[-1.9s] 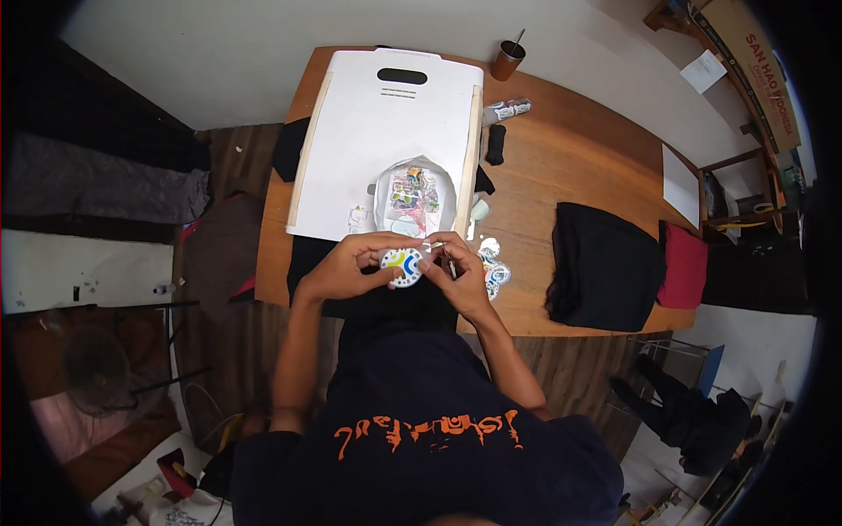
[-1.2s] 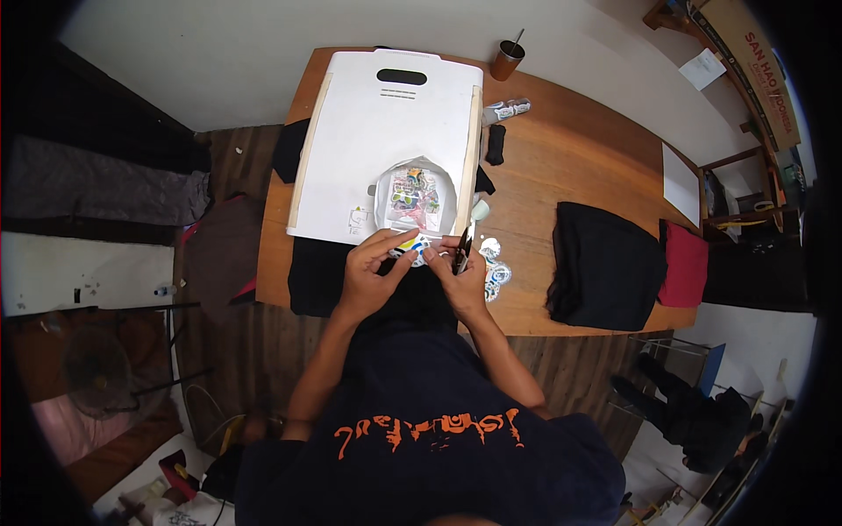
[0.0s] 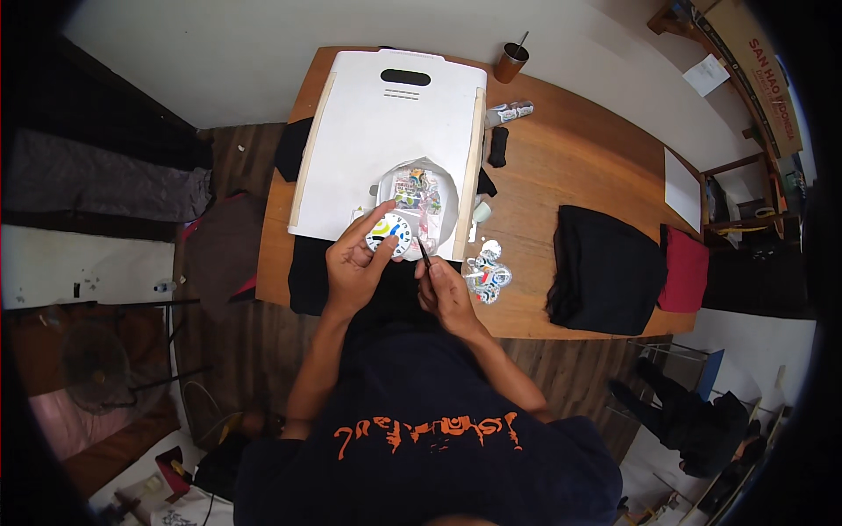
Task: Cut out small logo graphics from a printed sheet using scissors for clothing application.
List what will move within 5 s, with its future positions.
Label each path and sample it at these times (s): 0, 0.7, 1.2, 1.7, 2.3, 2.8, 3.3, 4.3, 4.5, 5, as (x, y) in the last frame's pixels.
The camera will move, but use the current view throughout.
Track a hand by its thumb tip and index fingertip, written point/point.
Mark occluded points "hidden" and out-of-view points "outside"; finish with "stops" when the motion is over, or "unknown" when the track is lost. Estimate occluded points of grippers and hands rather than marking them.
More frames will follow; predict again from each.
round blue and yellow logo cutout: (389, 235) (396, 240) (401, 245) (404, 246) (404, 249) (404, 250) (406, 252) hidden hidden (404, 254)
left hand: (391, 235)/(382, 195) (397, 240)/(392, 199) (402, 245)/(400, 206) (404, 247)/(405, 208) unknown

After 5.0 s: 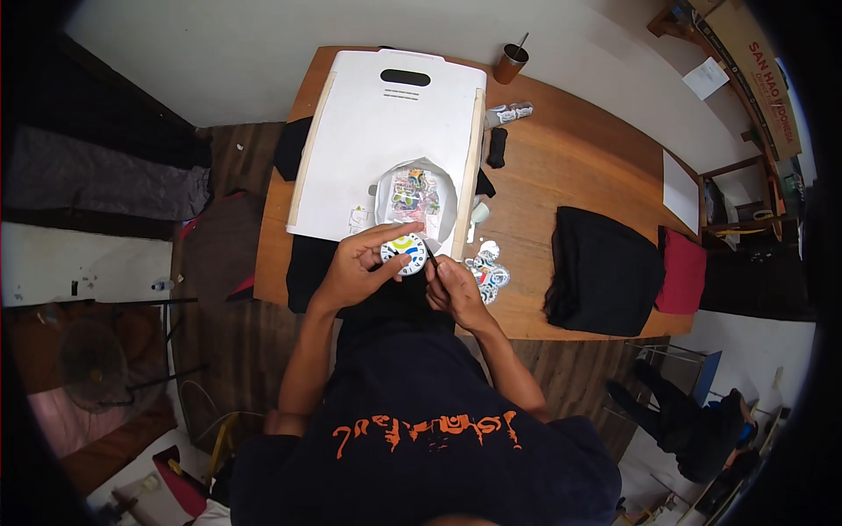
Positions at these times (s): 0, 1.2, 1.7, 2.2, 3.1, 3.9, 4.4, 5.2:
round blue and yellow logo cutout: (403, 254) (402, 259) (402, 260) (401, 262) (401, 263) (413, 247) (401, 240) (386, 230)
small black thread snips: (432, 256) hidden (428, 258) (440, 252) (462, 241) (461, 248) (457, 239) (417, 260)
left hand: (401, 255)/(411, 219) (399, 260)/(413, 225) (398, 262)/(414, 229) (397, 266)/(414, 233) (398, 264)/(414, 230) (405, 256)/(410, 232) (397, 245)/(397, 212) (386, 236)/(376, 202)

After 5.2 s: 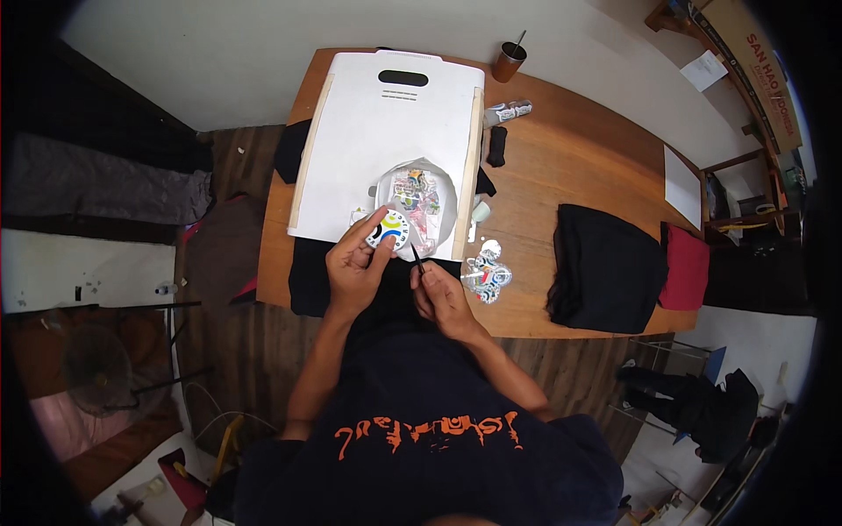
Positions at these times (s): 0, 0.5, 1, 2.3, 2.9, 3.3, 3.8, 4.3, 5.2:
round blue and yellow logo cutout: (387, 230) (396, 237) (395, 236) (407, 245) (409, 246) stops
small black thread snips: (418, 260) (426, 249) (423, 257) (432, 247) (436, 248) stops
left hand: (387, 237)/(377, 202) (392, 243)/(388, 208) (392, 241)/(387, 206) (403, 251)/(404, 216) (404, 252)/(408, 218) (405, 252)/(409, 218) (405, 253)/(410, 220) stops
right hand: (424, 270)/(406, 283) (431, 256)/(414, 271) (426, 261)/(410, 276) (437, 256)/(420, 271) (439, 258)/(424, 274) stops

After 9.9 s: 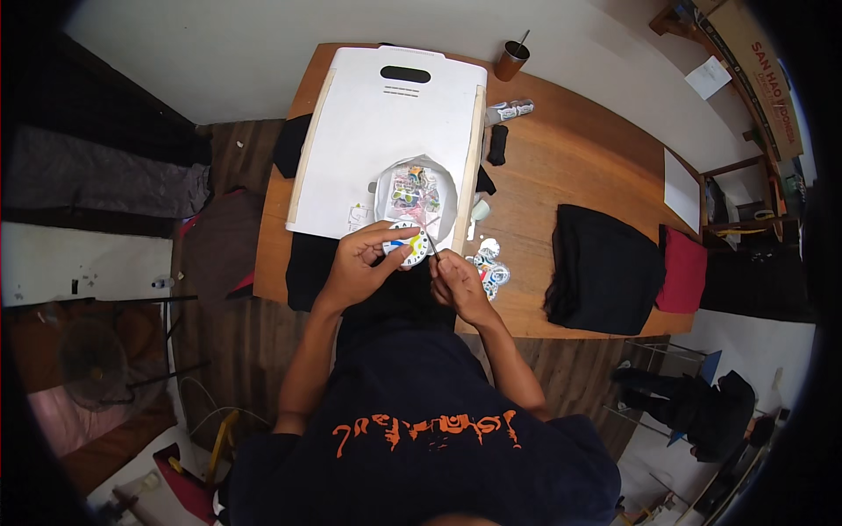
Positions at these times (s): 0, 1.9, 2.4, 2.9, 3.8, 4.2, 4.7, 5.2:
round blue and yellow logo cutout: (407, 243) (405, 249) (406, 249) (406, 250) (401, 247) (397, 245) (388, 234) (392, 235)
small black thread snips: (434, 249) (432, 250) (432, 250) (432, 250) (425, 248) (424, 246) (443, 226) (434, 235)
left hand: (403, 247)/(413, 224) (402, 251)/(415, 231) (402, 252)/(413, 235) (403, 252)/(415, 237) (396, 249)/(410, 237) (394, 245)/(407, 233) (383, 235)/(392, 223) (387, 240)/(392, 226)

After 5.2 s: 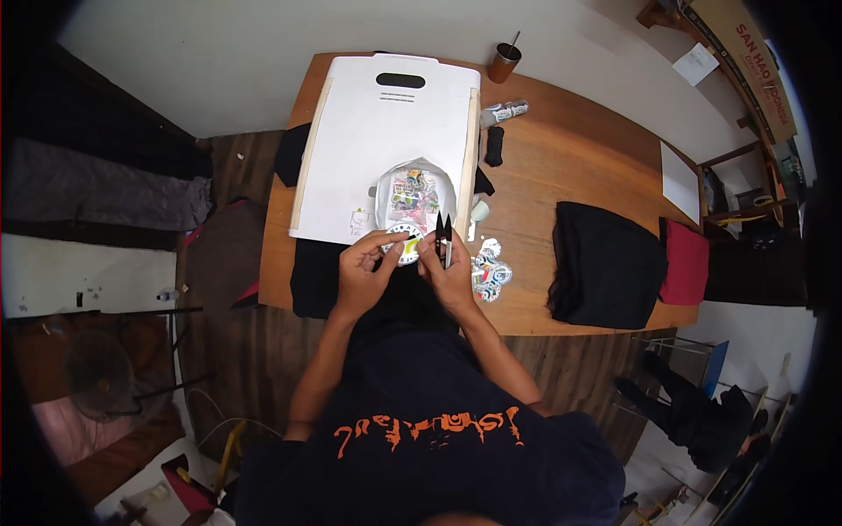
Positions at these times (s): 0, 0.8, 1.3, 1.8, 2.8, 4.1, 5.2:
right hand: (413, 241)/(416, 240) (440, 251)/(418, 266) stops

